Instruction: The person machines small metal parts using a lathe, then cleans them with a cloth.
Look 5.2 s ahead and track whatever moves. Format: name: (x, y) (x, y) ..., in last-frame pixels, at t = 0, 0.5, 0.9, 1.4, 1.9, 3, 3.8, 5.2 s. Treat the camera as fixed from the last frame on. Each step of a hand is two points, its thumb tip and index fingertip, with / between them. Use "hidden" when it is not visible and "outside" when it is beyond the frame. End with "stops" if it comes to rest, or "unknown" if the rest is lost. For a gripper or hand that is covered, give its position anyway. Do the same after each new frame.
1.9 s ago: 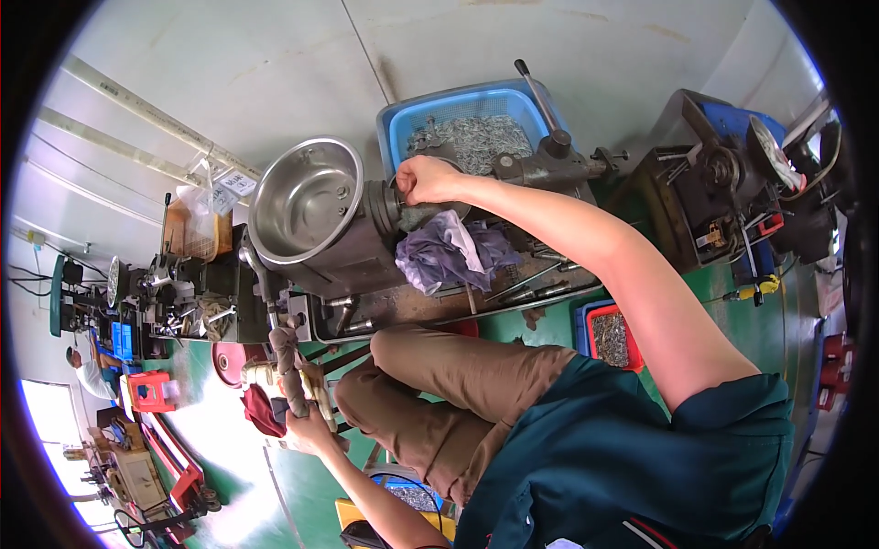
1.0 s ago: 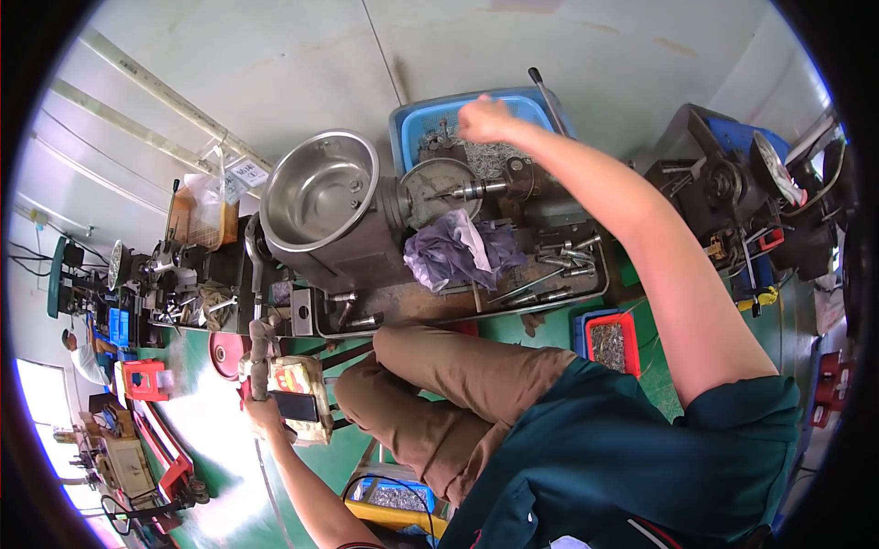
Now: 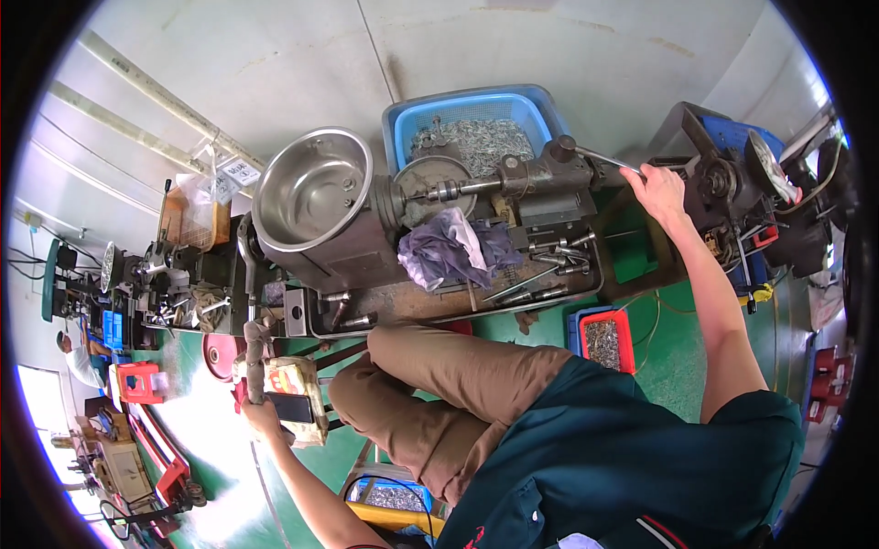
cloth-wrapped lathe clamping lever: (255, 357) (256, 356) (256, 358) (281, 357) (286, 356) (286, 354) (287, 354) (255, 356)
steel tailstock feed lever with black grip: (615, 162) (614, 164) (542, 97) (542, 97) (542, 97) (542, 97) (542, 97) (615, 157)
left hand: (258, 390)/(249, 393) (264, 397)/(253, 396) (264, 396)/(255, 396) (298, 400)/(289, 406) (305, 397)/(297, 405) (307, 392)/(294, 401) (306, 398)/(300, 407) (264, 394)/(256, 395)
right hand: (625, 171)/(648, 183) (625, 170)/(647, 184) (504, 139)/(507, 129) (415, 199)/(414, 194) (433, 153)/(438, 149) (420, 189)/(413, 182) (416, 196)/(414, 186) (632, 164)/(653, 175)

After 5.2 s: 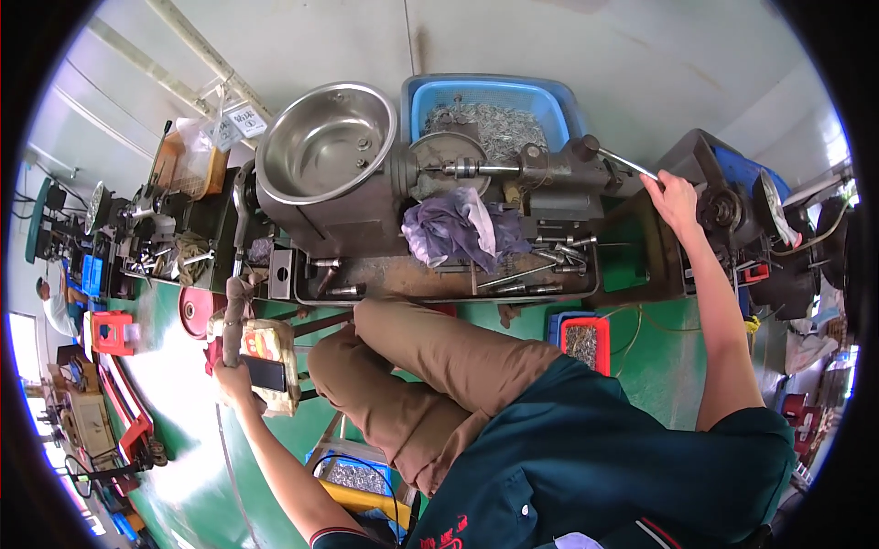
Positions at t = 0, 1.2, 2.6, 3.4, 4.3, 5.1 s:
cloth-wrapped lathe clamping lever: (233, 317) (237, 318) (267, 317) (259, 316) (271, 327) (271, 327)
steel tailstock feed lever with black grip: (633, 166) (627, 145) (569, 94) stops
left hand: (238, 358)/(230, 358) (242, 358)/(234, 356) (283, 365)/(269, 371) (275, 365)/(263, 374) (243, 354)/(235, 342) (269, 276)/(276, 292)
right hand: (645, 176)/(664, 191) (644, 144)/(655, 137) (435, 163)/(434, 156) (300, 146)/(302, 122) (352, 111)/(343, 102) (359, 128)/(345, 124)

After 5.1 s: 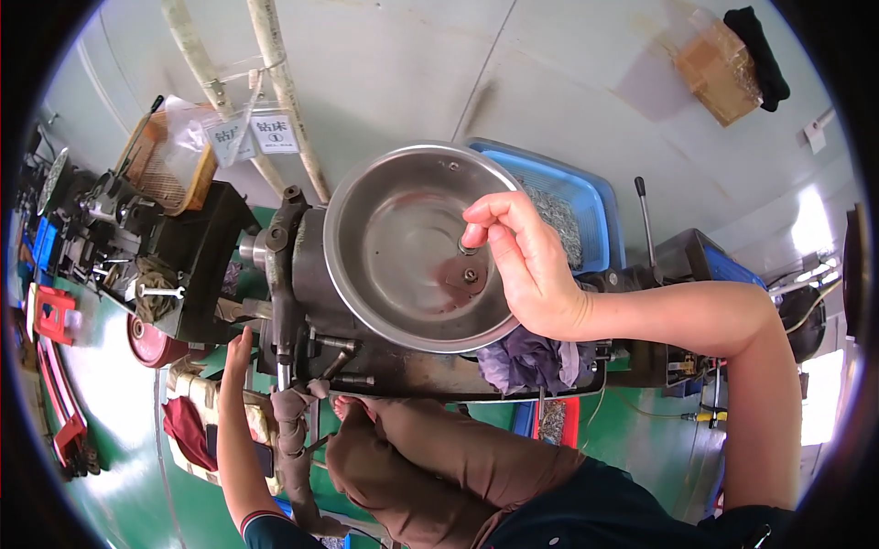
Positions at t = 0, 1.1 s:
left hand: (247, 326)/(253, 344) (254, 323)/(264, 322)

